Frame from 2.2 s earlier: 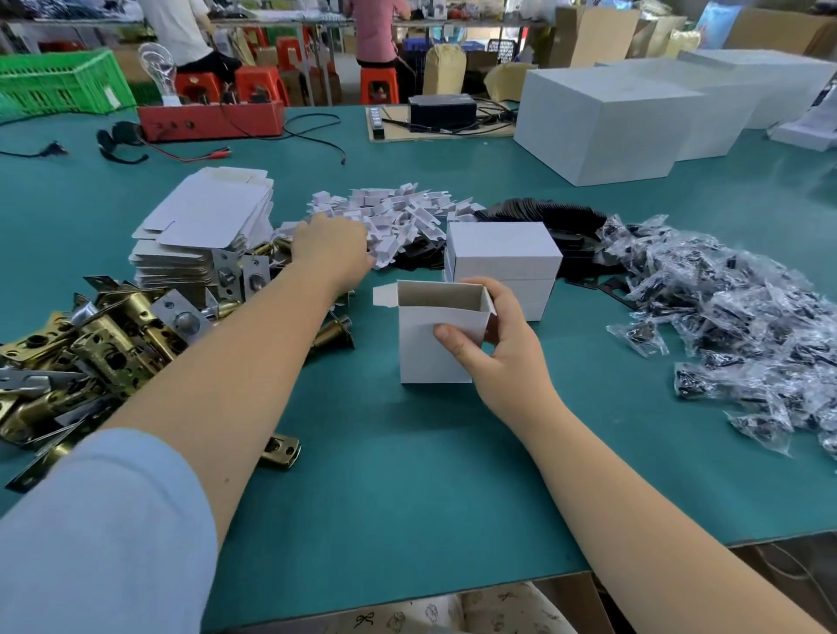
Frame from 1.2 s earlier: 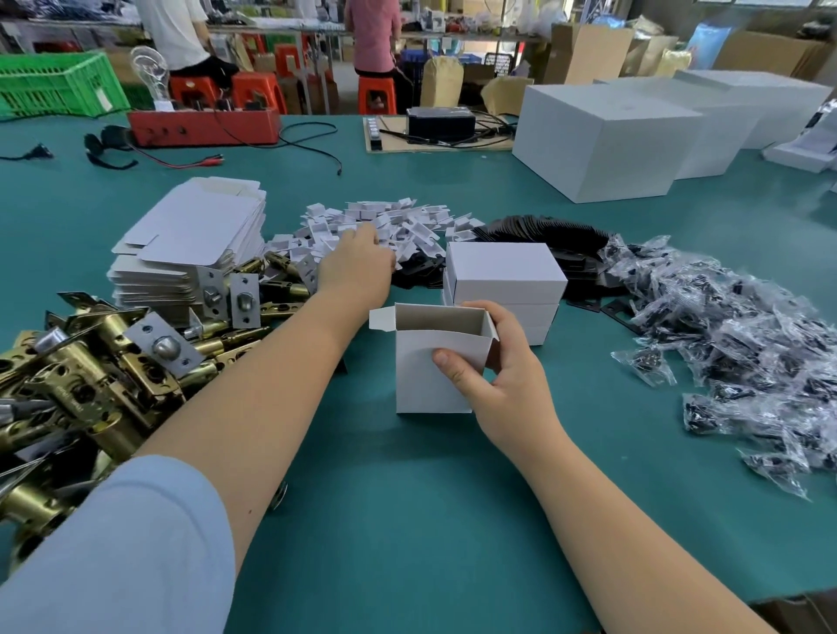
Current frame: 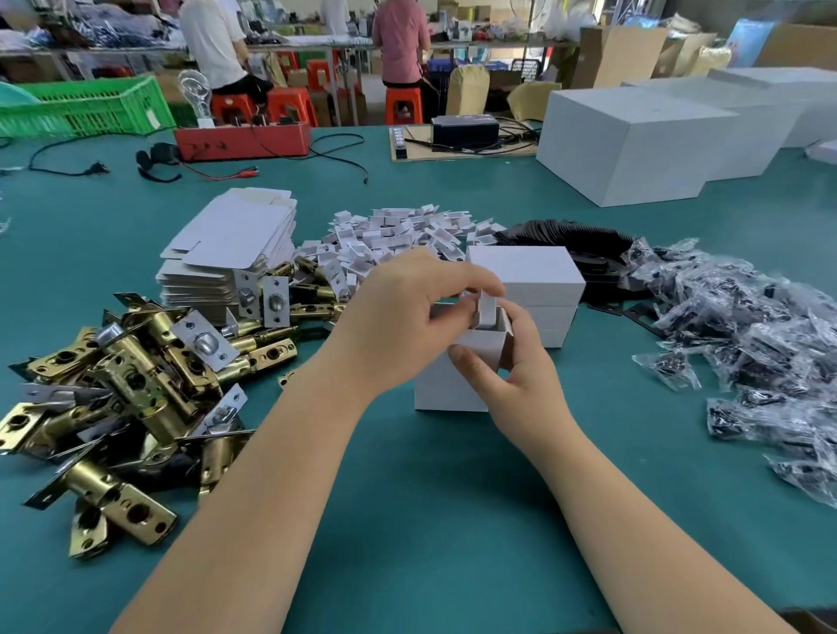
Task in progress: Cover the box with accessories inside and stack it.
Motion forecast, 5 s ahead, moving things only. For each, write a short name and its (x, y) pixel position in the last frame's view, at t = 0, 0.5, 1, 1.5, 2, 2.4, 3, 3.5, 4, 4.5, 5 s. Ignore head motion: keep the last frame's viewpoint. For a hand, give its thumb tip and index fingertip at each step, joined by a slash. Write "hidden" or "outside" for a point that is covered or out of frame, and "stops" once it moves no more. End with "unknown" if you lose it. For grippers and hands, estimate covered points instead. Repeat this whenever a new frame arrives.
white cardboard box: (452, 370) (460, 367) (459, 362) (458, 362) (461, 365) (451, 371) (461, 374) (463, 363) (461, 362) (465, 376) (493, 374)
black strike plate: hidden hidden hidden hidden (640, 250) (464, 298) (447, 277) (465, 300) (466, 301) (481, 275) (534, 304)
left hand: (462, 297)/(495, 286) (494, 330)/(497, 286) (474, 319)/(485, 310) (468, 311)/(480, 307) (469, 311)/(475, 296) (448, 307)/(457, 302) (478, 358)/(470, 302) (438, 297)/(451, 305) (427, 291)/(452, 302) (445, 297)/(451, 295) (517, 398)/(483, 308)
right hand: (451, 348)/(472, 308) (452, 348)/(472, 300) (610, 287)/(609, 256) (588, 274)/(588, 264) (639, 255)/(645, 262) (470, 292)/(474, 264) (460, 271)/(469, 231) (468, 281)/(455, 263) (461, 279)/(441, 271) (500, 257)/(495, 240) (556, 281)/(556, 270)

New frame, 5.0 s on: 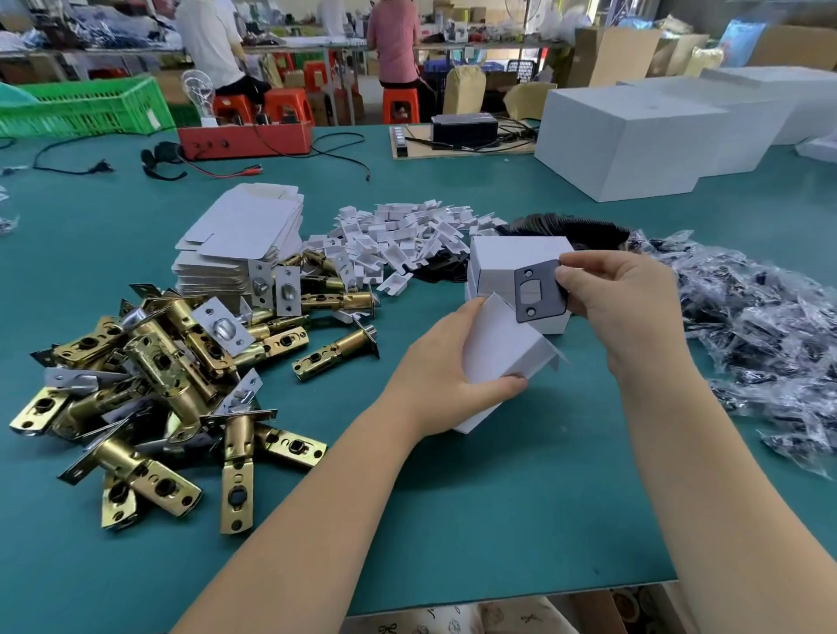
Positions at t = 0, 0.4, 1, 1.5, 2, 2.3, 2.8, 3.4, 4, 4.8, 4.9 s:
white cardboard box: (500, 357) (491, 353) (477, 347) (469, 339) (469, 339) (469, 340) (469, 348) (469, 339) (460, 349) stops
small clear bag of screws: (667, 351) (667, 351) (667, 351) (642, 345) (601, 328) (502, 269) hidden hidden hidden hidden hidden
left hand: (523, 379)/(489, 295) (520, 378)/(470, 276) (515, 359)/(449, 257) (497, 352)/(440, 267) (498, 351)/(445, 271) (500, 351)/(444, 268) (500, 353)/(446, 267) (501, 341)/(440, 257) (415, 293)/(434, 288) (459, 313)/(464, 308) (471, 317)/(467, 295)
right hand: (559, 268)/(559, 257) (560, 266)/(560, 254) (498, 278)/(485, 285) (645, 350)/(655, 332) (598, 325)/(595, 303) (503, 260)/(514, 241) (437, 307)/(439, 327) (536, 332)/(518, 323) (495, 327)/(483, 314) (494, 325)/(477, 308) (496, 323)/(479, 292)

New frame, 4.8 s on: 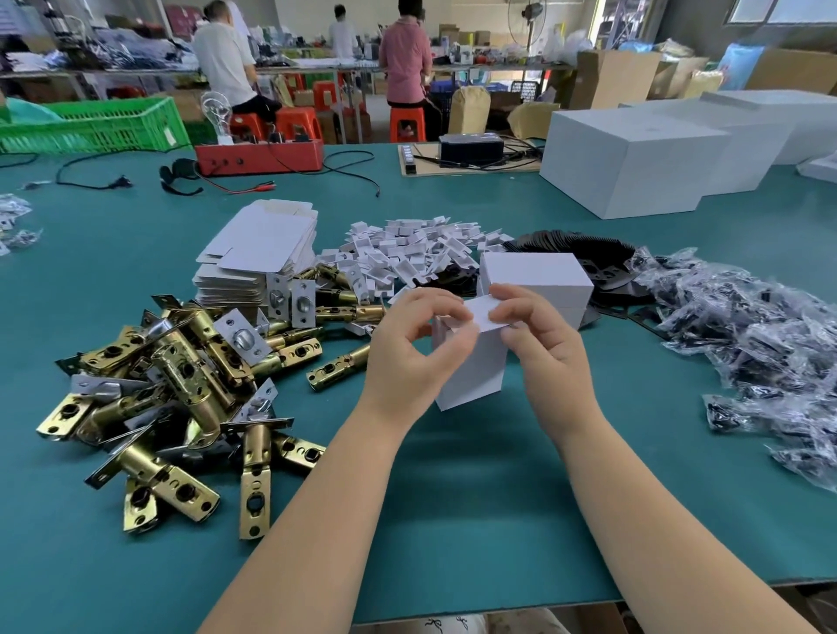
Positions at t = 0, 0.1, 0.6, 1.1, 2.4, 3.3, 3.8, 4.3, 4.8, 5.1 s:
white cardboard box: (472, 358) (473, 360) (473, 356) (475, 361) (472, 359) (469, 299) (539, 247) (538, 256) stops
left hand: (470, 325)/(474, 320) (481, 329)/(477, 308) (482, 332)/(476, 289) (471, 309)/(477, 296) (465, 337)/(477, 307) (436, 296)/(433, 271) (519, 246)/(487, 223) (506, 294)/(477, 259) (505, 298)/(488, 260) (519, 325)/(485, 272)
right hand: (503, 336)/(487, 320) (505, 334)/(489, 305) (495, 323)/(488, 309) (505, 303)/(498, 295) (486, 336)/(486, 310) (476, 336)/(535, 274) (572, 264)/(596, 238) (576, 284)/(575, 250) (575, 285)/(568, 252) (579, 283)/(561, 256)

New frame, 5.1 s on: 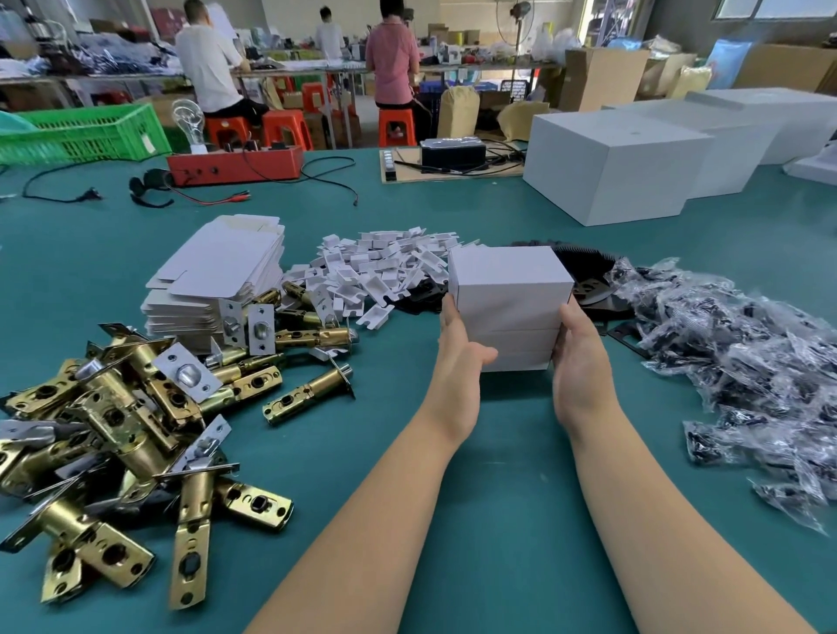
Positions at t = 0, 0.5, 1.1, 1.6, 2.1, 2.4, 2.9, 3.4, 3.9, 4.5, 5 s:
white cardboard box: (514, 352) (505, 352) (503, 351) (501, 355) (499, 351) (496, 341) (496, 339) (494, 356) stops
flat white carton blank: (220, 256) (220, 256) (220, 256) (220, 256) (220, 256) (220, 256) (220, 256) (211, 252) (207, 251) (382, 299) (453, 336)
left hand: (488, 353)/(455, 293) (461, 329)/(455, 287) (478, 350)/(467, 309) (473, 350)/(462, 315) (472, 343)/(460, 315) (461, 339)/(458, 304) (452, 352)/(466, 315) (267, 264)/(264, 239) (231, 256)/(244, 254) (343, 339)/(346, 320) (423, 407)/(403, 333)
right hand: (553, 305)/(534, 275) (518, 331)/(539, 287) (515, 350)/(537, 293) (511, 354)/(533, 306) (511, 346)/(527, 320) (511, 341)/(526, 314) (517, 340)/(528, 309) (530, 333)/(542, 305) (532, 338)/(544, 308) (498, 340)/(513, 310) (435, 395)/(485, 322)

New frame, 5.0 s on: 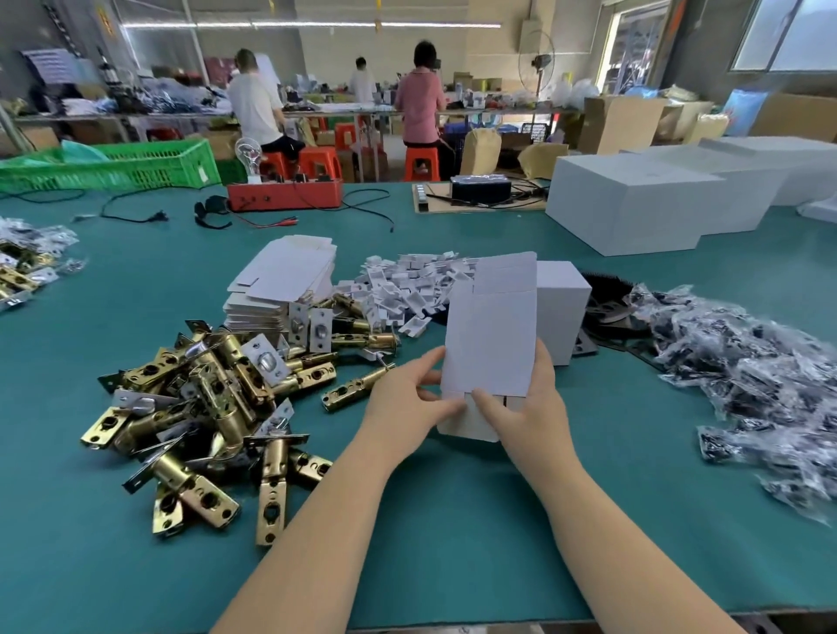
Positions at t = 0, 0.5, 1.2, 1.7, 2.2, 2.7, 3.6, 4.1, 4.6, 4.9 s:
flat white carton blank: (490, 340) (487, 344) (465, 313) (477, 328) (454, 341) (476, 367) (475, 406) (484, 420) (475, 376) (468, 371)
left hand: (463, 400)/(446, 336) (463, 397)/(454, 347) (459, 384)/(451, 342) (458, 393)/(473, 352) (441, 357)/(448, 384) (455, 381)/(471, 394) (440, 353)/(456, 374) (451, 370)/(468, 385) (454, 380)/(463, 379) (435, 355)/(451, 361)
right hand: (474, 390)/(519, 328) (522, 350)/(494, 354) (477, 386)/(492, 327) (509, 390)/(525, 320) (483, 396)/(486, 329) (500, 356)/(489, 389) (493, 368)/(485, 386) (521, 364)/(508, 382) (487, 376)/(484, 368) (480, 370)/(502, 355)

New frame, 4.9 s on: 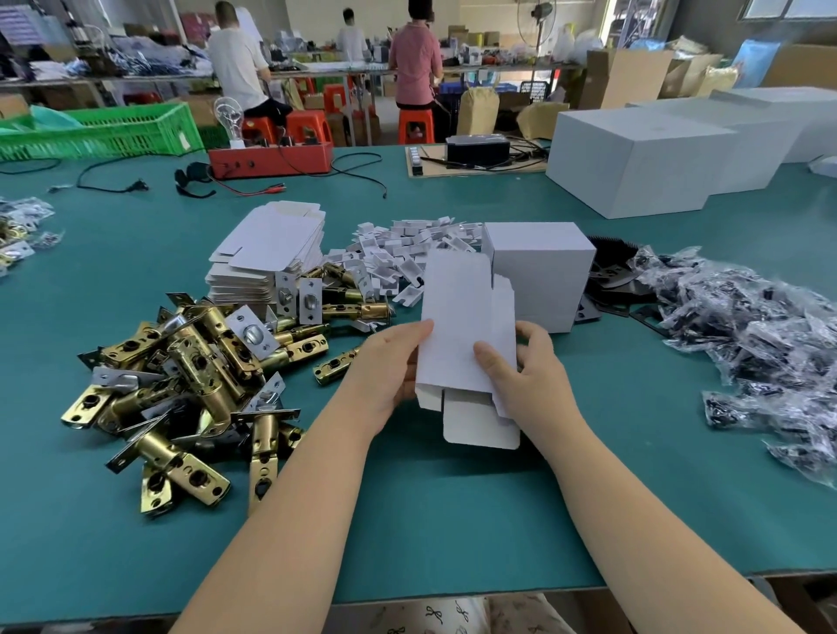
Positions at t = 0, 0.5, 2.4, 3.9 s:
flat white carton blank: (466, 340) (469, 364) (505, 402) (480, 341)
left hand: (431, 324)/(448, 330) (441, 350)/(436, 285) (478, 361)/(467, 323) (403, 323)/(412, 311)
right hand: (478, 339)/(501, 323) (498, 358)/(500, 298) (487, 357)/(484, 361) (532, 314)/(495, 330)

